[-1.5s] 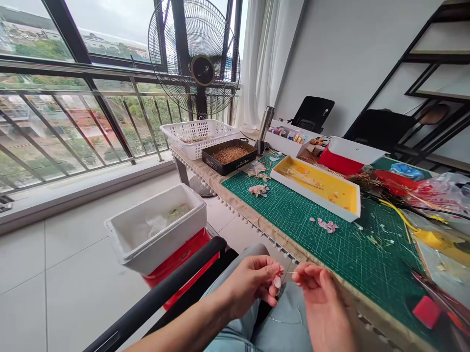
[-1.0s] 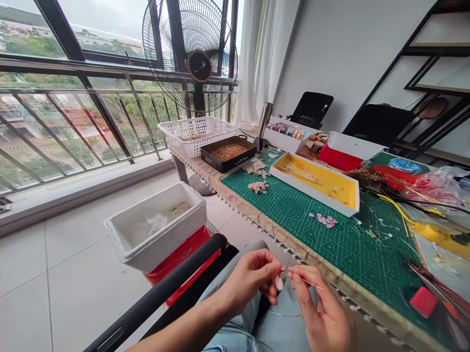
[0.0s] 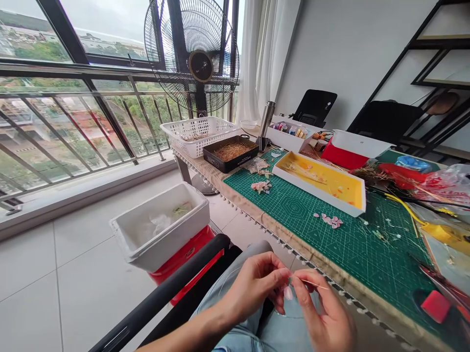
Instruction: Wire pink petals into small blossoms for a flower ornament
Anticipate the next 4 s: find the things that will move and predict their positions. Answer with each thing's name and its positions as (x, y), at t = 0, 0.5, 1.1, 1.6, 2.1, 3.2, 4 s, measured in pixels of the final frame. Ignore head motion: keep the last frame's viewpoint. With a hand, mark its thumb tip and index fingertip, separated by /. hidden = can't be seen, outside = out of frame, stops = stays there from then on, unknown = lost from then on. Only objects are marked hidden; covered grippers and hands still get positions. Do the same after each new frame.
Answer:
pink petal blossom on thin wire: (288, 291) (288, 293) (279, 280) (277, 279) (277, 278) (288, 301) (290, 292)
left hand: (293, 267)/(286, 278) (292, 269)/(285, 278) (282, 256)/(277, 268) (279, 256)/(275, 268) (277, 257)/(274, 268) (293, 281)/(287, 292) (288, 273)/(285, 282)
right hand: (296, 282)/(292, 280) (295, 283)/(291, 282) (289, 297)/(293, 330) (285, 288)/(286, 314) (286, 287)/(286, 314) (325, 261)/(323, 268) (306, 289)/(287, 286)

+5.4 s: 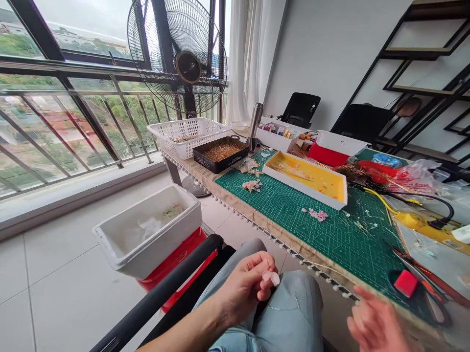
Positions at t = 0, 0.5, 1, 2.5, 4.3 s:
pink petal blossom on thin wire: (272, 278) (282, 290) (282, 294) (281, 301) (286, 295)
left hand: (278, 265)/(271, 269) (289, 285)/(283, 288) (286, 295)/(284, 294) (286, 304)/(282, 301) (289, 277)/(284, 283)

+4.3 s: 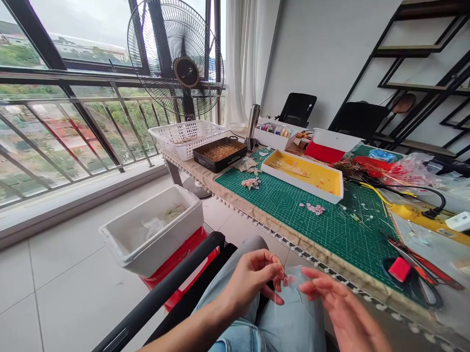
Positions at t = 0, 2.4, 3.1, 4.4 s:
pink petal blossom on thin wire: (283, 281) (279, 277) (279, 278) (280, 301)
left hand: (286, 264)/(282, 271) (272, 273)/(282, 278) (284, 271)/(279, 269) (284, 284)/(288, 286)
right hand: (328, 295)/(307, 283) (416, 279)/(426, 281) (289, 277)/(285, 283) (287, 282)/(291, 313)

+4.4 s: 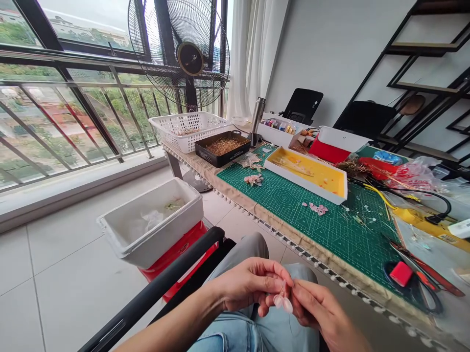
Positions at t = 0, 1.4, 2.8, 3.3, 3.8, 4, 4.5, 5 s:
pink petal blossom on thin wire: (283, 302) (295, 290) (255, 243) (276, 259) (246, 229) (232, 223) (264, 255) (277, 268)
single pink petal: hidden hidden hidden hidden hidden hidden (324, 217) (279, 256)
left hand: (288, 286)/(291, 287) (289, 283)/(293, 284) (258, 235)/(254, 237) (276, 250)/(269, 253) (244, 223)/(241, 226) (231, 217)/(227, 215) (267, 236)/(264, 245) (276, 257)/(279, 262)
right hand: (290, 283)/(292, 313) (294, 293)/(294, 289) unknown

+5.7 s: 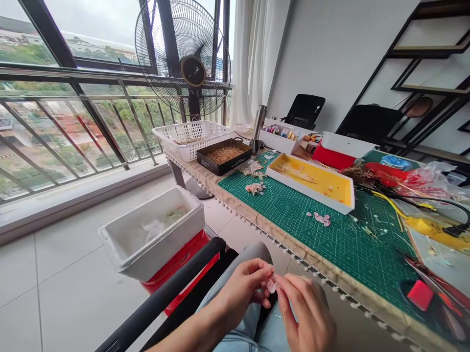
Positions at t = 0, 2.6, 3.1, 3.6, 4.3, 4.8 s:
pink petal blossom on thin wire: (269, 289) (269, 279) (270, 279) (276, 290) (281, 301) (291, 332)
left hand: (278, 267)/(272, 279) (268, 253)/(263, 265) (268, 253)/(263, 265) (274, 270)/(272, 278) (283, 284)/(280, 291) (301, 309)/(293, 315)

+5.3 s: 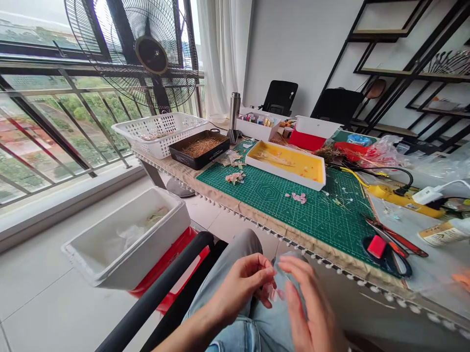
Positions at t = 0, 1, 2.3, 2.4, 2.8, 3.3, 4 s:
pink petal blossom on thin wire: (275, 293) (260, 262) (267, 298) (267, 300) (267, 302) (267, 305) (272, 289)
left hand: (278, 265)/(273, 275) (256, 248)/(256, 255) (263, 283)/(266, 292) (264, 285)/(266, 295) (264, 288)/(266, 295) (266, 292)/(268, 297) (279, 278)/(271, 282)
right hand: (295, 289)/(289, 273) (307, 280)/(304, 288) (286, 307)/(301, 328) (286, 310)/(300, 331) (287, 307)/(302, 325) (280, 284)/(295, 308) (272, 290)/(268, 285)

